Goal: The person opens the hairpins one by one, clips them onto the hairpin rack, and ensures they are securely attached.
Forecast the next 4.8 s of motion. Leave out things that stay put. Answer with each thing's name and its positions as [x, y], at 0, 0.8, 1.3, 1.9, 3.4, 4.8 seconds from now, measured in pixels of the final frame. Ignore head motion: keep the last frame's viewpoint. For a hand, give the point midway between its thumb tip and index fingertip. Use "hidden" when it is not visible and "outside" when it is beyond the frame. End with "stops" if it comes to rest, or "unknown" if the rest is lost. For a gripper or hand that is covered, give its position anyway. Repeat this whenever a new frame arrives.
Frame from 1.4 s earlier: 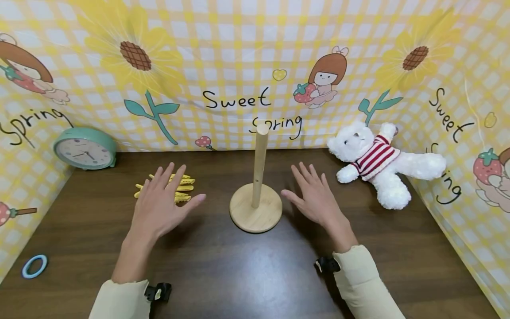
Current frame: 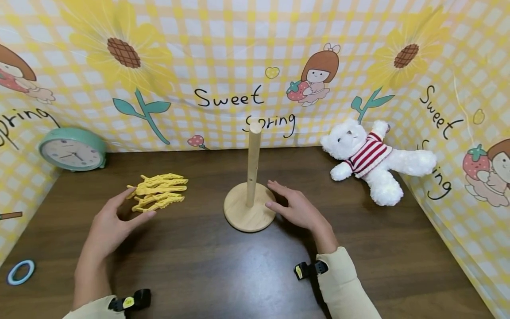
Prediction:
yellow hair clip: [163, 203] [163, 203] [163, 203] [168, 199] [214, 188] [230, 189]
left hand: [138, 197] [140, 212] [142, 214] [144, 205] [193, 196] [209, 203]

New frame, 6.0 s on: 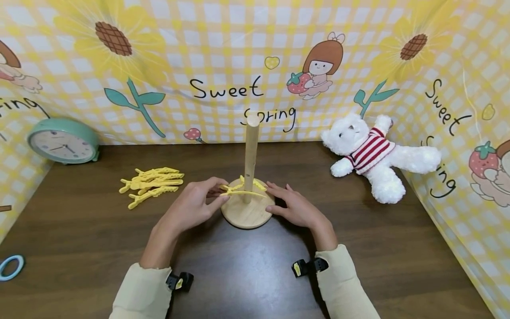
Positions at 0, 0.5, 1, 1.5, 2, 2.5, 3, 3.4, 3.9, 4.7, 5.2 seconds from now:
yellow hair clip: [151, 194] [151, 194] [151, 194] [151, 194] [151, 194] [151, 194] [151, 194] [160, 197] [171, 194] [189, 179] [211, 170]
left hand: [221, 193] [220, 193] [215, 192] [191, 186] [165, 183] [140, 189] [140, 195] [134, 199] [143, 201] [155, 188] [169, 183]

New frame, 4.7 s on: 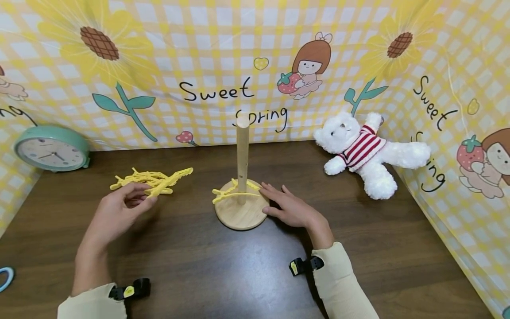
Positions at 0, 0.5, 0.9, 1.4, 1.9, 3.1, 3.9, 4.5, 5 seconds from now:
yellow hair clip: [169, 182] [181, 173] [190, 169] [206, 173] [210, 175] [238, 179] stops
left hand: [148, 192] [162, 187] [170, 182] [183, 186] [191, 189] [219, 187] [215, 188] [209, 186] [181, 179]

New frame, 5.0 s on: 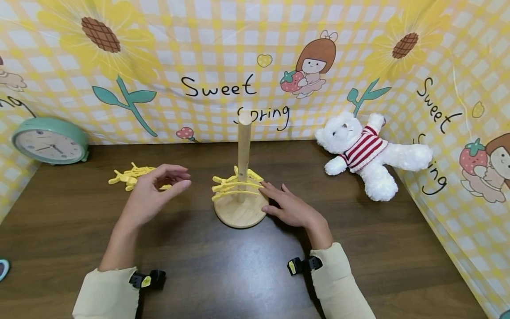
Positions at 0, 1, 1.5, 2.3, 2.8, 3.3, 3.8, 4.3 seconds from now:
yellow hair clip: [129, 180] [129, 180] [129, 180] [148, 183] [150, 180] [156, 170] [158, 159] [174, 158]
left hand: [181, 176] [128, 175] [119, 172] [121, 179] [123, 180] [128, 173] [135, 173] [147, 169]

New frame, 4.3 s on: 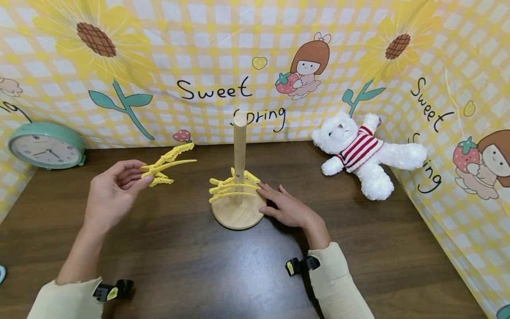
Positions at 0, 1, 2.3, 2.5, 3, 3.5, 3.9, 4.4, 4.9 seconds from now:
yellow hair clip: [169, 159] [202, 164] [233, 169] [235, 170] stops
left hand: [144, 172] [179, 171] [210, 176] [210, 177] [209, 180] [206, 179] [188, 173] [157, 173] [133, 176]

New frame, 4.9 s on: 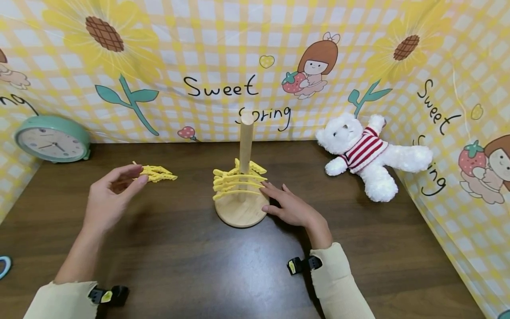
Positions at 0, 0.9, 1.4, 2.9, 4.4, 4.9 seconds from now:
yellow hair clip: [158, 177] [158, 177] [154, 177] [160, 175] [195, 157] [208, 159]
left hand: [138, 172] [124, 174] [129, 176] [133, 177] [158, 163] [165, 166]

